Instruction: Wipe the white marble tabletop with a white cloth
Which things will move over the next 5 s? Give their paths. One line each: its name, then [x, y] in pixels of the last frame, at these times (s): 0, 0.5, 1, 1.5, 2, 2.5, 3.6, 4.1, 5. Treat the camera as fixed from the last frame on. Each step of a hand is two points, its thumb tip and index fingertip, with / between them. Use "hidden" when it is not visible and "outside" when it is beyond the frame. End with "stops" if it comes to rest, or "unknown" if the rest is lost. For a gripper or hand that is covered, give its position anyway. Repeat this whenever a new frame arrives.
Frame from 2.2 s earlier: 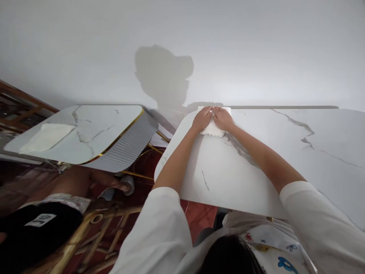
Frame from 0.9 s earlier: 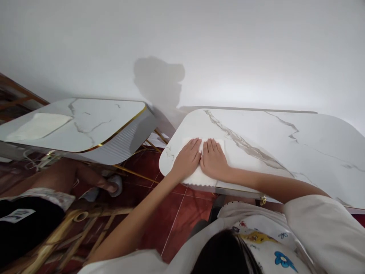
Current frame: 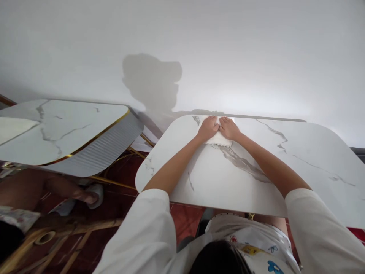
white cloth with scalloped edge: [218, 132] [217, 122] [213, 139] [221, 184] [240, 145] [238, 124] [236, 179] [263, 179] [249, 123]
left hand: [217, 124]/[220, 120] [216, 114]/[220, 115] [212, 131]/[217, 126] [219, 174]/[221, 159] [240, 139]/[242, 135] [238, 117]/[240, 117] [235, 169]/[237, 155] [263, 170]/[265, 155] [249, 116]/[251, 119]
right hand: [220, 126]/[220, 119] [220, 115]/[220, 114] [216, 133]/[217, 124] [224, 178]/[221, 161] [244, 141]/[241, 131] [241, 118]/[239, 117] [240, 173]/[239, 157] [269, 170]/[263, 156] [253, 116]/[250, 118]

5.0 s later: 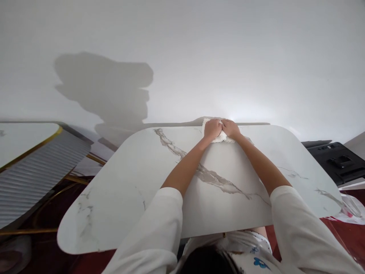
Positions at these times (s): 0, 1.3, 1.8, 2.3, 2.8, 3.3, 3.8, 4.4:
white cloth with scalloped edge: [220, 131] [254, 192] [242, 145] [234, 130] [237, 151] [265, 207] [263, 157] [251, 130]
left hand: [218, 123]/[221, 126] [255, 186]/[252, 166] [243, 140]/[242, 133] [235, 125]/[236, 124] [238, 147]/[239, 138] [270, 202]/[264, 176] [267, 153]/[264, 142] [252, 125]/[249, 120]
right hand: [222, 124]/[220, 125] [257, 184]/[250, 167] [244, 139]/[240, 131] [237, 125]/[233, 121] [241, 147]/[237, 137] [269, 197]/[261, 176] [265, 150]/[259, 141] [253, 125]/[250, 120]

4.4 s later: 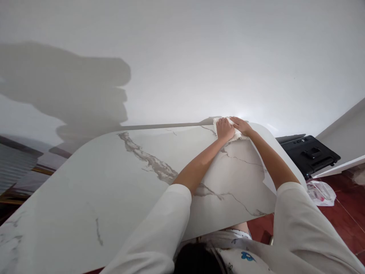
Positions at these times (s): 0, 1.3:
white cloth with scalloped edge: [230, 129] [270, 181]
left hand: [230, 125]/[227, 119] [275, 175]/[263, 157]
right hand: [231, 124]/[229, 119] [272, 171]/[265, 157]

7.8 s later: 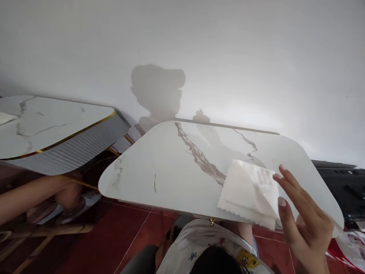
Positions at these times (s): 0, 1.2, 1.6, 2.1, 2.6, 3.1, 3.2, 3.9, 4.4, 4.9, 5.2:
white cloth with scalloped edge: [250, 192] [233, 200] [148, 183] [149, 154] [176, 128] [163, 137] [152, 145] [147, 192] [178, 141] [185, 128] [183, 128]
right hand: [280, 201]/[275, 178] [237, 193]/[238, 172] [144, 179]/[151, 163] [142, 148]/[149, 139] [174, 123]/[177, 118] [160, 132]/[166, 126] [149, 140]/[157, 132] [141, 187]/[152, 168] [175, 136]/[179, 130] [183, 122]/[186, 121] [181, 124]/[186, 120]

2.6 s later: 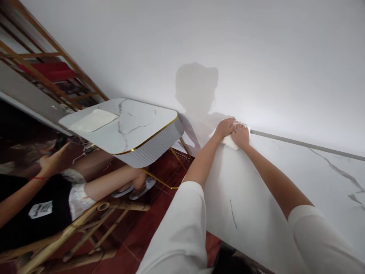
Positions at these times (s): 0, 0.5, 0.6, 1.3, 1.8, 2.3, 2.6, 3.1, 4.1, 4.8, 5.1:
white cloth with scalloped edge: [233, 135] [224, 146] [215, 154] [221, 212] [239, 153] [242, 137] [241, 137] [228, 167] [259, 164] [260, 141] [259, 151]
left hand: [232, 126]/[235, 121] [223, 138]/[228, 133] [216, 145]/[221, 140] [222, 198]/[228, 182] [238, 144]/[242, 140] [240, 128]/[244, 126] [239, 131]/[242, 127] [225, 159]/[230, 151] [261, 157]/[262, 149] [261, 135]/[264, 133] [260, 147]/[262, 144]
right hand: [235, 131]/[235, 126] [225, 142]/[229, 135] [217, 151]/[222, 141] [224, 211]/[228, 187] [241, 149]/[242, 140] [243, 132]/[245, 129] [243, 134]/[246, 129] [229, 164]/[234, 152] [263, 161]/[263, 150] [262, 137]/[263, 132] [261, 149]/[264, 139]

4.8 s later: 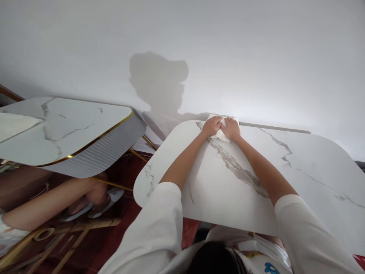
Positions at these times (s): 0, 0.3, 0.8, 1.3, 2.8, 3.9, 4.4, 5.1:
white cloth with scalloped edge: [222, 129] [220, 137] [203, 199] [225, 156] [224, 195] [242, 131] [242, 136] [244, 208]
left hand: [221, 122]/[225, 120] [219, 133]/[222, 130] [200, 189]/[206, 169] [224, 149]/[227, 140] [223, 189]/[223, 168] [242, 125]/[243, 124] [242, 131]/[243, 126] [242, 198]/[244, 178]
right hand: [222, 124]/[224, 120] [220, 134]/[223, 126] [202, 196]/[205, 173] [229, 149]/[229, 140] [230, 191]/[229, 172] [245, 126]/[243, 124] [246, 133]/[245, 126] [248, 203]/[244, 179]

